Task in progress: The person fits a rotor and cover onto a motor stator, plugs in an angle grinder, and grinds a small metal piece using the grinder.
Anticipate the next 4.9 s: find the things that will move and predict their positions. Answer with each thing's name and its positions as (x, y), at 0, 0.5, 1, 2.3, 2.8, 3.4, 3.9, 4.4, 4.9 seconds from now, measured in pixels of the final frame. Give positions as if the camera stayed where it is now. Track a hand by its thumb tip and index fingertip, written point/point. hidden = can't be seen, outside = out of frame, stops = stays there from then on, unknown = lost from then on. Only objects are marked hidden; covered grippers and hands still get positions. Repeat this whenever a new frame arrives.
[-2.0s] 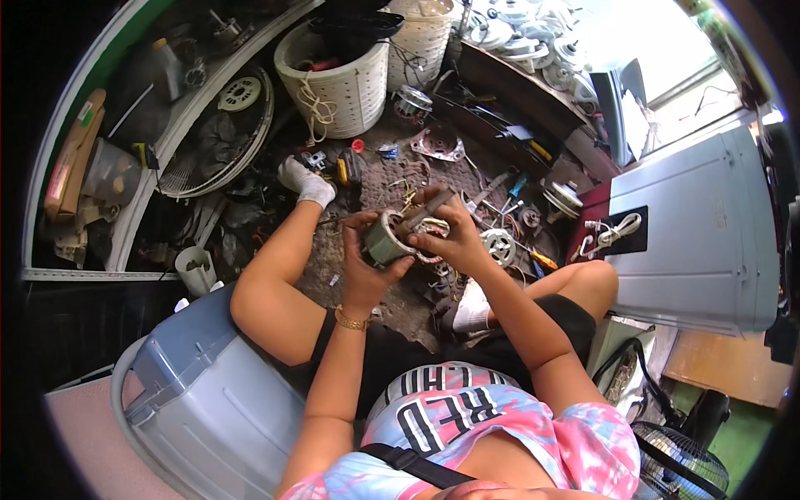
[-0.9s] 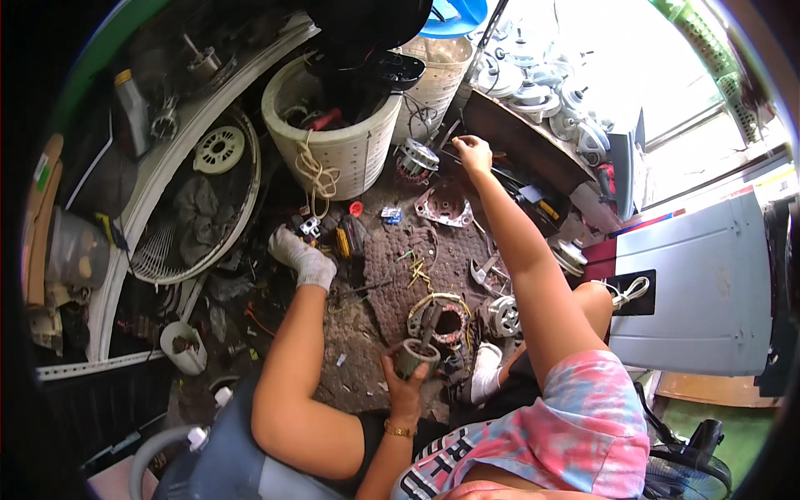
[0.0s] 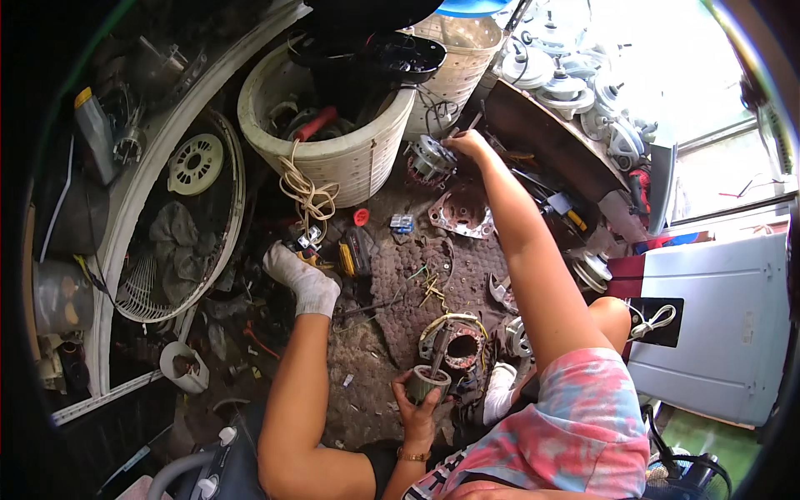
cylindrical motor rotor with shaft: (428, 382) (398, 397) (381, 387) (445, 477) outside outside outside (507, 466) (504, 471)
small cream spacer: hidden hidden hidden (483, 365) (564, 440) (546, 474) hidden hidden hidden
left hand: (285, 242)/(290, 239) (417, 398)/(396, 384) (260, 254)/(265, 250) (444, 451)/(415, 416) (508, 495)/(475, 466) outside/(497, 476) (511, 497)/(492, 463) (500, 447)/(478, 431) (500, 454)/(478, 422)
right hand: (442, 143)/(452, 145) (490, 89)/(500, 91) (167, 54)/(174, 18) (494, 374)/(482, 354) (569, 448)/(561, 432) (549, 480)/(546, 460) (565, 402)/(555, 372) (508, 423)/(485, 409) (520, 414)/(510, 416)

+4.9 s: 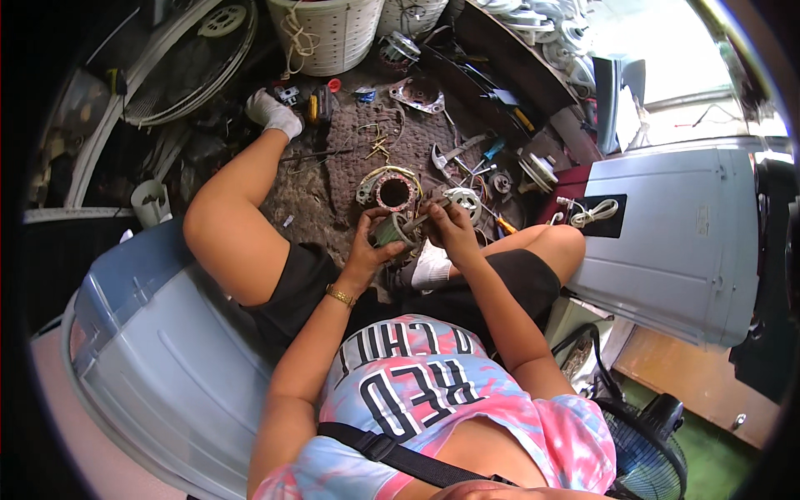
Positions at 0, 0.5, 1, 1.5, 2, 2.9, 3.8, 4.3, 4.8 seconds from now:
cylindrical motor rotor with shaft: (395, 230) (410, 183) (393, 193) stops
silver vented motor cover: (464, 204) (464, 204) (464, 204) (464, 204) (464, 204) (464, 204) (464, 204) (460, 201) (434, 178)
left hand: (403, 246)/(389, 213) (336, 212)/(327, 204) (338, 209)/(331, 201) (337, 209)/(331, 200) (342, 207)/(338, 198) (340, 211)/(337, 203) (346, 208)/(348, 202) (351, 207)/(355, 210) (381, 202)/(378, 211)
right hand: (430, 207)/(421, 213) (418, 180)/(417, 179) (398, 189)/(398, 185) (390, 191)/(390, 183) (393, 194)/(394, 184) (392, 194)/(395, 185) (455, 188)/(482, 176) (445, 215)/(478, 183) (470, 131)/(496, 112)

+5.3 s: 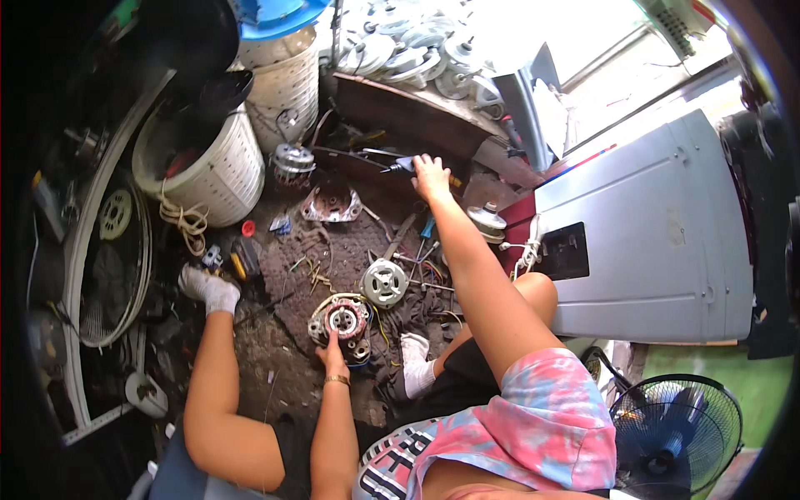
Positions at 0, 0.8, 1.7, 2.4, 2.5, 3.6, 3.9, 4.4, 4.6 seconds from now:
cylindrical motor rotor with shaft: (344, 320) (337, 310) (330, 297) (333, 298) (334, 296) (329, 309) (330, 306) (334, 309) (337, 316)
motor stator with wires and base: (342, 324) (339, 316) (336, 302) (337, 302) (338, 300) (334, 319) stops
silver vented motor cover: (384, 282) (384, 282) (384, 282) (384, 282) (384, 282) (384, 282) (384, 282) (362, 266) (337, 289)
flat glossy black piece: (408, 164) (386, 180) (318, 290) (320, 298) (320, 292) (418, 170) (420, 181) stops
left hand: (339, 332)/(321, 345) (334, 321)/(324, 322) (320, 308)/(311, 316) (323, 309)/(313, 316) (324, 309)/(314, 315) (314, 322)/(307, 332) (324, 320)/(316, 327) (331, 326)/(319, 321) (334, 332)/(321, 327)
right hand: (415, 182)/(416, 161) (400, 192)/(400, 173) (343, 284)/(334, 268) (345, 287)/(336, 270) (346, 283)/(338, 266) (423, 179)/(431, 163) (419, 199)/(427, 180) (365, 295)/(365, 244) (348, 318)/(333, 261)

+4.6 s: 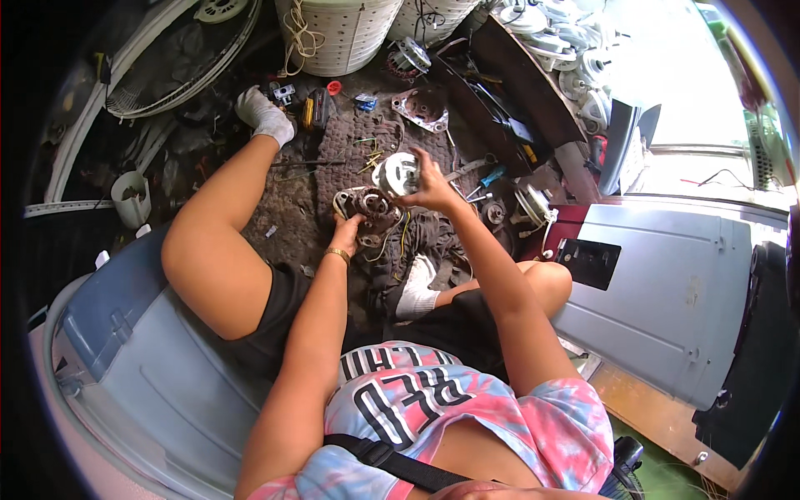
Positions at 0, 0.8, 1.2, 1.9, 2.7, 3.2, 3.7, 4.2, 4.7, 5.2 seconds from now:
silver vented motor cover: (400, 175) (384, 197) (369, 215) (371, 219) (375, 231) (373, 212) (369, 221) stops
left hand: (364, 217)/(349, 208) (365, 225)/(355, 210) (346, 216)/(350, 211) (339, 208)/(354, 204) (344, 202)/(350, 200) (336, 200)/(341, 196) (342, 201)/(349, 198) (341, 203)/(343, 199) (358, 217)/(347, 203) (365, 217)/(348, 202)
right hand: (400, 204)/(416, 149) (386, 228)/(394, 168) (387, 246)/(372, 194) (374, 244)/(371, 191) (380, 257)/(369, 202) (365, 239)/(401, 196) (378, 252)/(371, 200) (370, 246)/(386, 190) (371, 249)/(371, 193) (365, 244)/(379, 193)

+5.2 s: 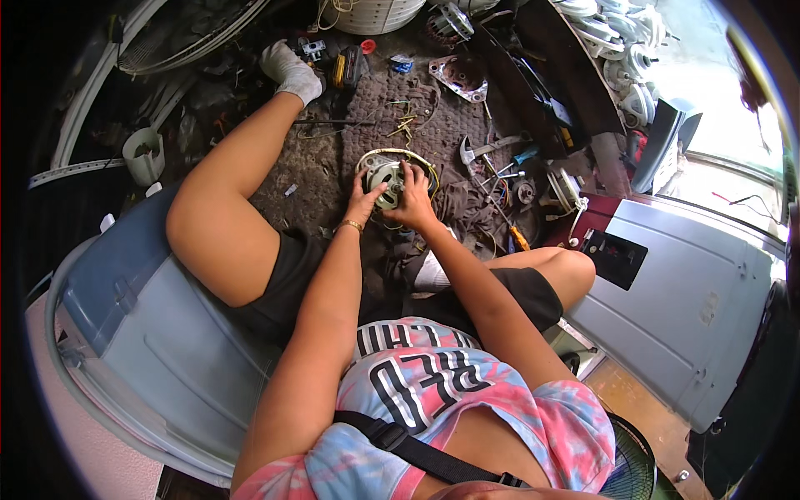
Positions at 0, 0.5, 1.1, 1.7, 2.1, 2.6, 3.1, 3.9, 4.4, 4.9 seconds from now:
motor stator with wires and base: (385, 186) (387, 182) (398, 178) (407, 175) (413, 175) (413, 185) (427, 192) (412, 187) (415, 186) (396, 173)
silver vented motor cover: (386, 185) (387, 181) (402, 189) (411, 177) (424, 180) (424, 191) (437, 198) (421, 195) (423, 192) (406, 171)
dark gray rag: (465, 207) (465, 207) (465, 207) (465, 207) (458, 214) (434, 231) (454, 240) (431, 240) (435, 238) (408, 222)
left hand: (387, 185)/(370, 168) (386, 185)/(368, 164) (403, 190)/(382, 154) (405, 172)/(381, 160) (417, 181)/(385, 160) (427, 199)/(391, 164) (431, 212)/(401, 171) (418, 204)/(390, 164) (419, 195)/(389, 164) (414, 178)/(377, 172)
right hand: (386, 213)/(405, 161) (383, 213)/(403, 160) (423, 201)/(425, 184) (444, 179)/(451, 174) (460, 201)/(472, 200) (450, 204)/(452, 201) (467, 220)/(476, 222) (426, 212)/(440, 214) (428, 203)/(439, 204) (456, 154)/(445, 171)

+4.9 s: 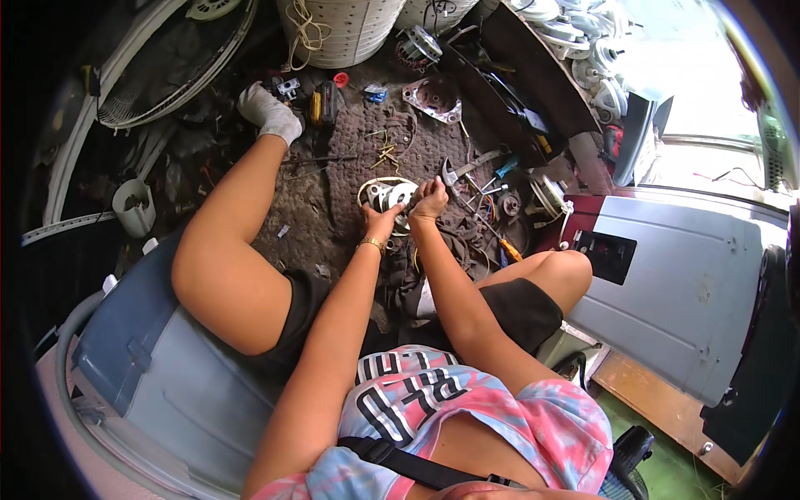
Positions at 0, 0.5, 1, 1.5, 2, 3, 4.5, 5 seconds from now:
silver vented motor cover: (396, 197) (385, 196) (400, 208) (398, 202) (379, 195) (392, 187) (389, 193) (394, 188)
dark gray rag: (405, 250) (401, 252) (462, 242) stops
left hand: (406, 204)/(369, 201) (390, 203)/(368, 198) (381, 195)/(379, 194) (382, 185)/(376, 177) (374, 196)/(363, 187) (396, 222)/(387, 213) (386, 228)/(382, 225) (394, 219)/(386, 214)
right hand: (444, 177)/(435, 195) (412, 176)/(408, 197) (419, 177)/(415, 184) (388, 237)/(422, 191) (417, 185)/(404, 191) (386, 230)/(402, 181) (388, 243)/(403, 186) (390, 240)/(405, 184)

